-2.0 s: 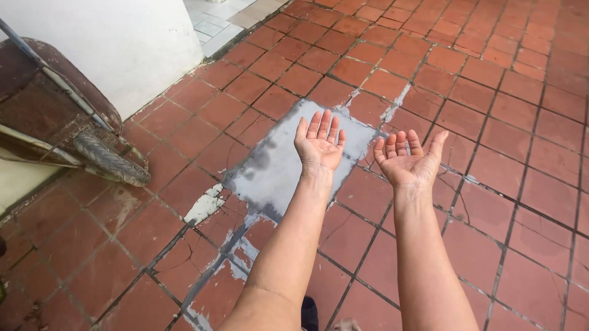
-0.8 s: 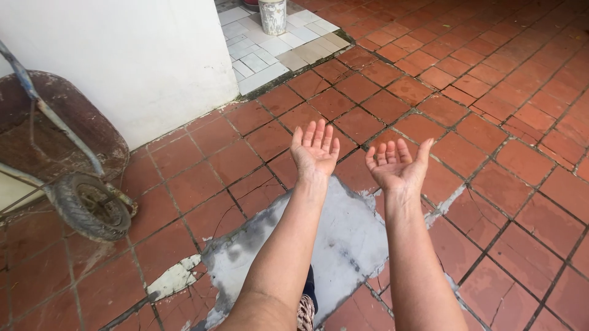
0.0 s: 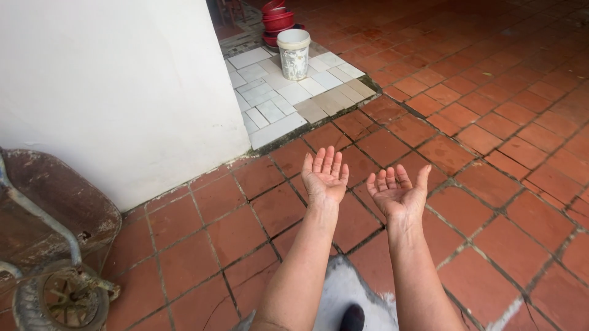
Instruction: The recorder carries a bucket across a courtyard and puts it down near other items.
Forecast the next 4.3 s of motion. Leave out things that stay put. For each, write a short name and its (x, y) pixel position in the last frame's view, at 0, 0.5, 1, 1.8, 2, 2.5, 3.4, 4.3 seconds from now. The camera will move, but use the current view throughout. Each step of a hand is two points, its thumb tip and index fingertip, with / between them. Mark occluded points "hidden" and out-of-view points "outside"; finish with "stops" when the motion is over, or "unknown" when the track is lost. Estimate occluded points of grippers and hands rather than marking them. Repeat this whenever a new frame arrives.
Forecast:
left hand: (309, 154)/(323, 149) (332, 105)/(343, 103) (322, 64)/(332, 61) (291, 44)/(298, 43) (295, 39)/(302, 39) (275, 19)/(281, 20) (280, 18)/(285, 19) (271, 17)/(276, 19)
right hand: (430, 165)/(399, 168) (427, 97)/(402, 105) (408, 47)/(388, 58) (353, 31)/(339, 42) (352, 22)/(339, 33) (326, 2)/(316, 14) (318, 12)/(313, 16) (313, 22)/(311, 23)

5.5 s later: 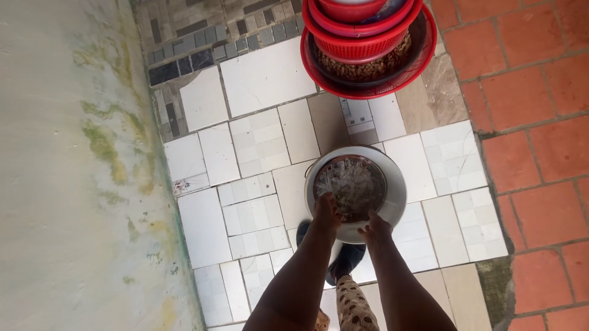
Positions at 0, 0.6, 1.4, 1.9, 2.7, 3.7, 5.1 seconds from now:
reddish-brown bucket of white scraps with wire handle: (350, 188) (350, 188) (350, 189) (348, 186) (347, 204) (252, 109) (309, 189)
left hand: (331, 193)/(333, 194) (331, 190)/(328, 187) (381, 176)/(382, 175) (372, 182)/(378, 187) (370, 181)/(371, 192) outside (210, 76)/(264, 77)
right hand: (369, 212)/(373, 218) (363, 186)/(369, 191) (383, 206)/(394, 208) (379, 217)/(378, 222) (368, 212)/(370, 198) (416, 46)/(377, 78) (359, 13)/(340, 38)

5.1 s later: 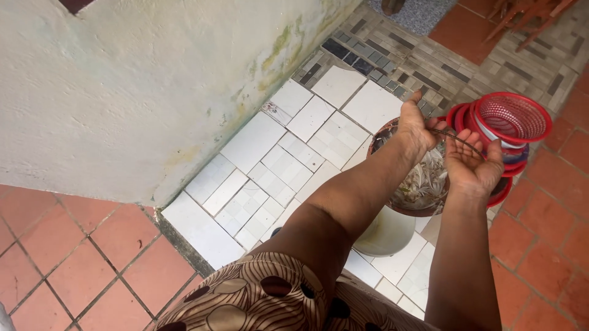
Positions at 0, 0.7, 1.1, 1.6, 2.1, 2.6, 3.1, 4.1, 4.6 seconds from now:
reddish-brown bucket of white scraps with wire handle: (414, 168) (343, 133) (266, 140) (189, 201) (119, 275) outside outside outside outside
left hand: (419, 92)/(426, 116) (326, 73)/(342, 81) (214, 96)/(239, 95) (98, 196)/(138, 180) (7, 307)/(51, 274) outside outside outside outside
right hand: (500, 139)/(481, 139) (408, 96)/(391, 106) (297, 77)/(287, 92) (173, 129)/(176, 146) (63, 217)/(76, 229) outside outside outside outside

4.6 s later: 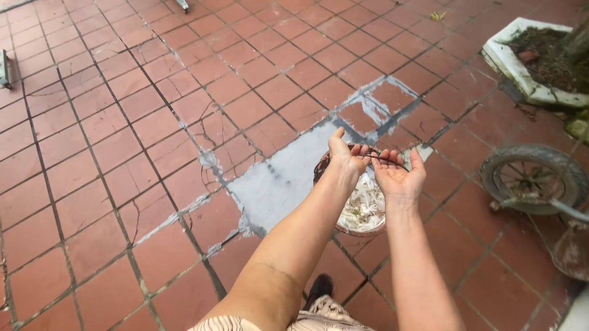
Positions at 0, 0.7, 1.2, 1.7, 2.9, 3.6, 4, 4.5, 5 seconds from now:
reddish-brown bucket of white scraps with wire handle: (356, 193) (359, 106) (338, 65) (346, 54) outside outside outside outside outside
left hand: (340, 127)/(353, 143) (350, 51)/(362, 66) (329, 17)/(342, 33) (337, 11)/(345, 26) outside outside outside outside outside
right hand: (415, 147)/(400, 155) (409, 59)/(398, 70) (381, 23)/(372, 33) (382, 15)/(373, 22) outside outside outside outside outside

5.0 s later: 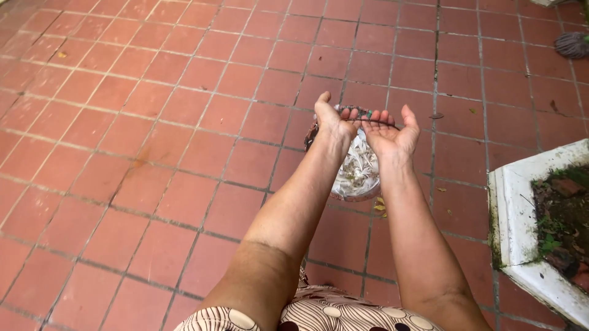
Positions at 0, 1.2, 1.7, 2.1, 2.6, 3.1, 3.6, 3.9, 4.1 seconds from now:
reddish-brown bucket of white scraps with wire handle: (350, 157) (352, 35) outside outside outside outside outside outside outside
left hand: (326, 92)/(337, 106) outside/(347, 4) outside outside outside outside outside outside outside
right hand: (407, 105)/(392, 116) outside outside outside outside outside outside outside outside

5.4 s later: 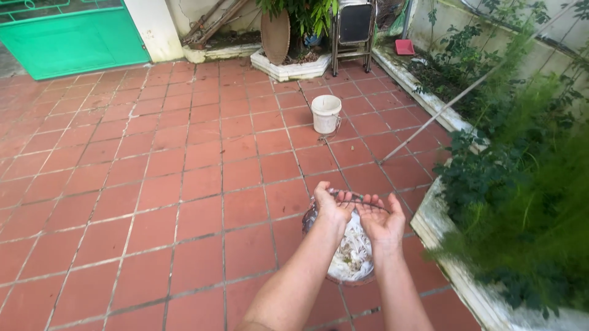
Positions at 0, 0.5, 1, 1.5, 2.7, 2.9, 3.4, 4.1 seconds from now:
reddish-brown bucket of white scraps with wire handle: (345, 243) (349, 185) (342, 138) (334, 110) (330, 86) (330, 92) (327, 103) (326, 106)
left hand: (327, 179)/(334, 188) (331, 140)/(337, 146) (333, 104)/(338, 110) (326, 81)/(328, 89) (324, 80)/(326, 87) (322, 85)/(324, 92) (318, 95)/(321, 108) (323, 102)/(318, 108)
right hand: (393, 193)/(381, 199) (385, 143)/(376, 149) (377, 108)/(367, 111) (360, 83)/(353, 86) (347, 77)/(343, 78) (346, 85)/(341, 85) (342, 102)/(335, 105) (339, 113)/(337, 118)

